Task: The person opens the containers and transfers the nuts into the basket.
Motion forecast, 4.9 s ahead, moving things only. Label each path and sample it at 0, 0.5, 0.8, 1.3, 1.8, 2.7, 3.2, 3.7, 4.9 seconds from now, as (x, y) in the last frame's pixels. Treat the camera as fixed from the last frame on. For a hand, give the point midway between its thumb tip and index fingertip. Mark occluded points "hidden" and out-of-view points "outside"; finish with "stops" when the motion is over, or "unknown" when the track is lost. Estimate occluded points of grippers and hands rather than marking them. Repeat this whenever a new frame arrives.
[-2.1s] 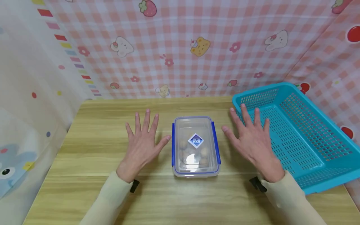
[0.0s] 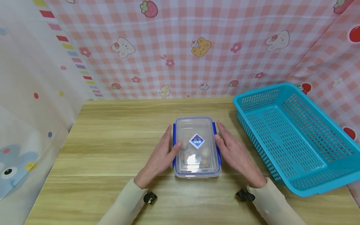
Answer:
right hand: (214, 127) (211, 130) (211, 130) (212, 130) (216, 131) (217, 129) (208, 131) (196, 138) (195, 139)

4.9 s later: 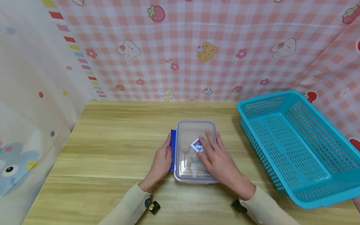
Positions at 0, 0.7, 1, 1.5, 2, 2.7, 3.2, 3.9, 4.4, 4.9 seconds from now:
clear plastic lid with blue seal: (197, 150) (197, 150) (197, 150) (197, 150) (197, 151) (197, 149) (198, 143) (199, 131) (201, 126) (203, 134)
left hand: (171, 138) (170, 140) (171, 141) (172, 141) (177, 147) (178, 149) (178, 143) (175, 133) stops
right hand: (197, 144) (197, 144) (203, 144) (210, 144) (211, 145) (212, 145) (214, 141) (222, 129) (222, 131) (224, 133)

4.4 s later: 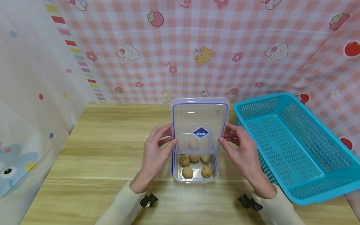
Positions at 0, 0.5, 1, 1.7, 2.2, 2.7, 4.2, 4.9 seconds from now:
clear plastic lid with blue seal: (199, 127) (201, 134) (195, 135) (188, 137) (169, 140) (151, 143) (128, 156) (130, 158)
left hand: (174, 132) (174, 132) (166, 130) (162, 136) (144, 139) (128, 140) (110, 149) (114, 151)
right hand: (219, 131) (221, 133) (217, 134) (209, 135) (190, 138) (173, 142) (146, 157) (145, 160)

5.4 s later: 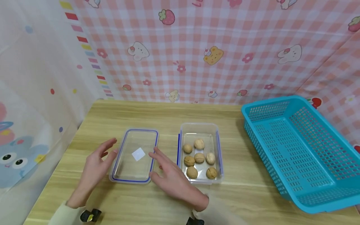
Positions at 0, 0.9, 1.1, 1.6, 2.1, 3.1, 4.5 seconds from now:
left hand: (119, 142) (136, 142) (144, 142) (164, 144) (182, 149) stops
right hand: (150, 160) (189, 152) (197, 150) (202, 143) (199, 143) (194, 141) (201, 143)

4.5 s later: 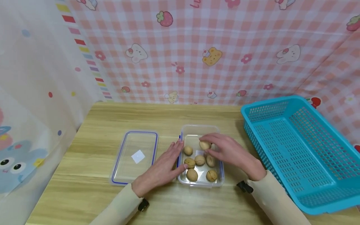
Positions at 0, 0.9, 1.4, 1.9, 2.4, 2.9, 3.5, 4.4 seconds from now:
pale walnut: (205, 144) (232, 148) (261, 139) (278, 127) (275, 122) (265, 125) (262, 130) (262, 134)
right hand: (201, 144) (227, 146) (255, 139) (271, 126) (267, 120) (257, 123) (255, 127) (260, 128)

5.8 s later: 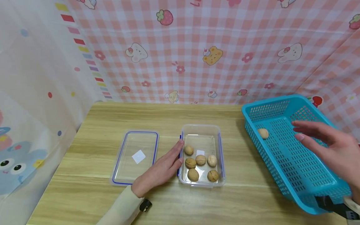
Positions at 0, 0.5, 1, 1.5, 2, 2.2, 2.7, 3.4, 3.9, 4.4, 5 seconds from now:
small tan walnut: (189, 151) (189, 151) (189, 151) (189, 151) (189, 151) (189, 151) (189, 151) (189, 152) (189, 154) (195, 149) (218, 150)
right hand: (288, 128) (272, 137) (237, 142) (207, 147) (192, 145) (190, 145) (186, 145) (186, 150) (186, 152) (193, 147) (215, 149)

